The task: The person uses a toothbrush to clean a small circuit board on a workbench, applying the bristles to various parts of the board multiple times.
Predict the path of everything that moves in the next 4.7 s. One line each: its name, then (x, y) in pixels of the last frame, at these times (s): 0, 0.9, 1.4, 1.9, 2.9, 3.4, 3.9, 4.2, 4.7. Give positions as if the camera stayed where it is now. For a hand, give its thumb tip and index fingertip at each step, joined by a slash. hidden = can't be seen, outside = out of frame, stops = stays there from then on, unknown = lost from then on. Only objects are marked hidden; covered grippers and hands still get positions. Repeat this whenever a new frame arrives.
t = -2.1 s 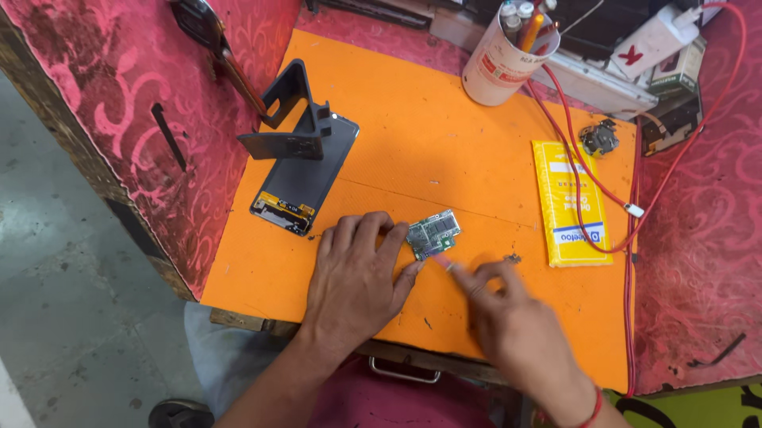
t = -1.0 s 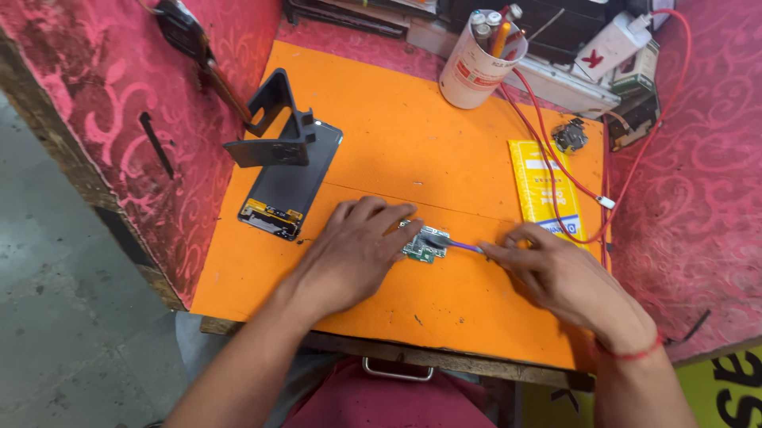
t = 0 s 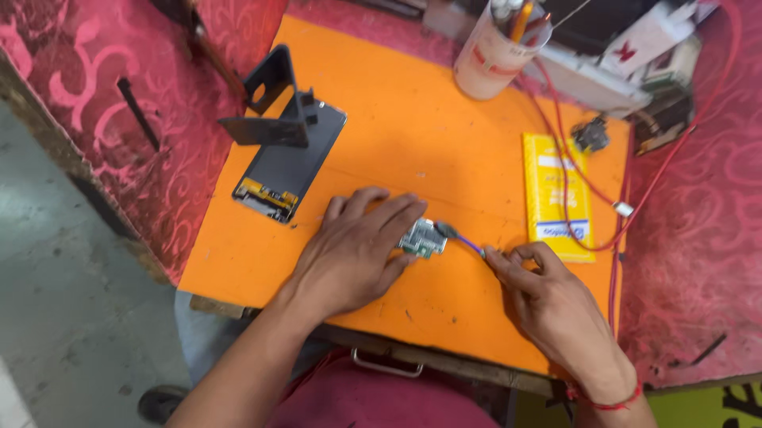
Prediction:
purple and teal toothbrush: (470, 245) (425, 276) (444, 251) (457, 243) (442, 262) (432, 264) (428, 280) (434, 268) (453, 238)
left hand: (406, 264)/(415, 204) (403, 272)/(396, 222) stops
right hand: (502, 289)/(478, 249) (479, 324)/(446, 277) (480, 316)/(447, 258) (483, 314)/(455, 254) (477, 316)/(458, 268) (474, 318)/(449, 264) (488, 324)/(455, 263) (476, 316)/(451, 269) (478, 315)/(450, 253)

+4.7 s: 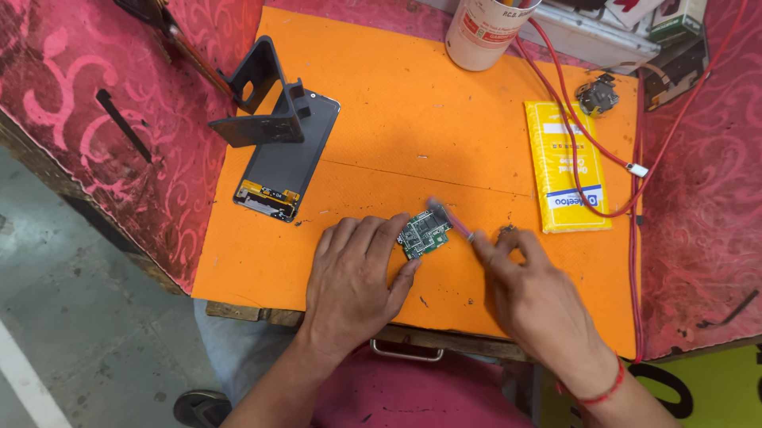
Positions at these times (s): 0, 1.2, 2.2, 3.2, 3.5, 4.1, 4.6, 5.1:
purple and teal toothbrush: (458, 226) (449, 228) (445, 245) (435, 242) (442, 233) (429, 260) (434, 256) (453, 244)
left hand: (414, 266)/(403, 215) (416, 268)/(403, 215) (399, 233)/(392, 201) (425, 247)/(407, 190) (419, 254)/(407, 200) (419, 274)/(389, 245) (417, 268)/(395, 229) (417, 271)/(393, 236)
right hand: (489, 303)/(456, 241) (494, 301)/(469, 253) (492, 281)/(466, 237) (481, 284)/(454, 240) (490, 271)/(463, 228) (484, 298)/(449, 253) (487, 297)/(451, 252) (492, 311)/(456, 248)

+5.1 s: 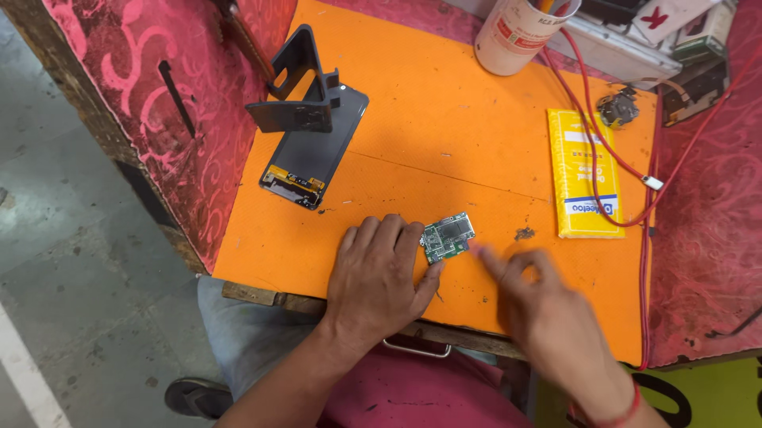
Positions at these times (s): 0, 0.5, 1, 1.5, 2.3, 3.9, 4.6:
purple and teal toothbrush: (472, 246) (478, 230) (460, 229) (455, 255) (462, 235) (410, 218) (451, 271)
left hand: (437, 269)/(416, 233) (438, 267)/(419, 229) (436, 268)/(418, 229) (434, 266)/(414, 226) (436, 267)/(412, 230) (383, 257)/(389, 223) (421, 280)/(415, 296)
right hand: (507, 315)/(476, 250) (505, 309)/(477, 245) (495, 299)/(471, 244) (507, 306)/(473, 246) (512, 310)/(477, 243) (469, 258)/(465, 209) unknown

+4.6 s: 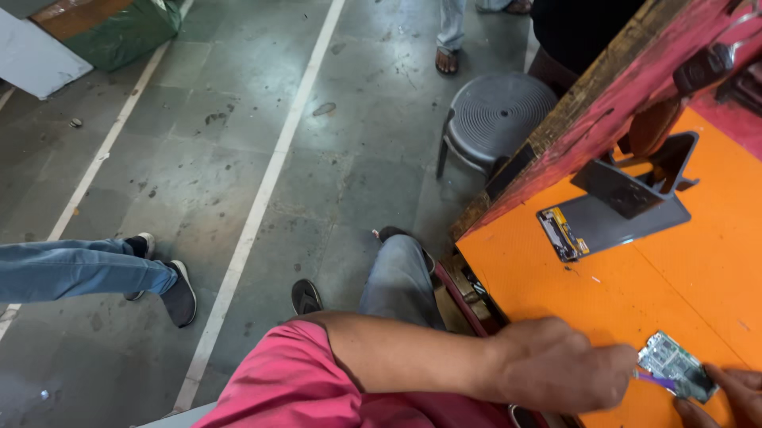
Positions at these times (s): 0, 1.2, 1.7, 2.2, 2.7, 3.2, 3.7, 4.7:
purple and teal toothbrush: (649, 378) (621, 317) (614, 322) (621, 335) (616, 337) (617, 338) (627, 325) (647, 374)
small green circuit board: hidden (644, 336) (646, 335) (658, 340) (648, 335) (648, 328) (650, 331) (669, 333)
left hand: (605, 358)/(587, 364) (568, 322)/(590, 315) (558, 323)/(579, 316) (565, 323)/(590, 314) (562, 320)/(583, 312) (553, 318)/(589, 306) (581, 331)/(597, 316) (641, 348)/(680, 288)

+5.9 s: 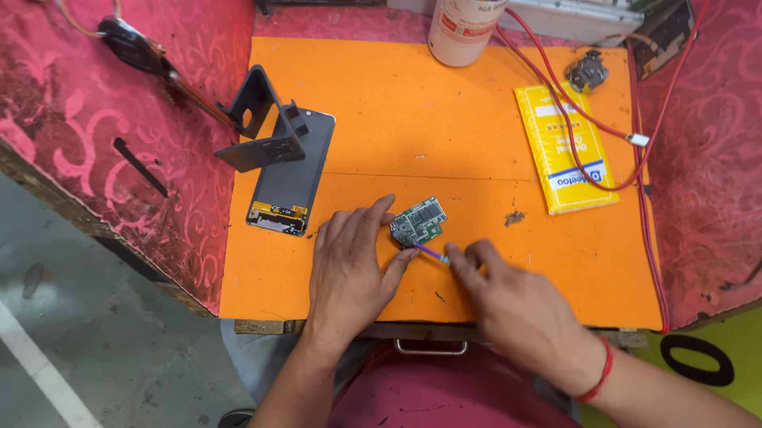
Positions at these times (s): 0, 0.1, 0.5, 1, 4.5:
purple and teal toothbrush: (431, 253) (450, 218) (425, 230) (432, 214) (486, 227)
left hand: (412, 254)/(388, 198) (411, 255)/(387, 199) (410, 252)/(388, 202) (411, 252)/(385, 202) outside
right hand: (484, 276)/(460, 228) (487, 273)/(464, 222) (480, 291)/(439, 232) (482, 273)/(442, 224) (510, 246)/(507, 229)

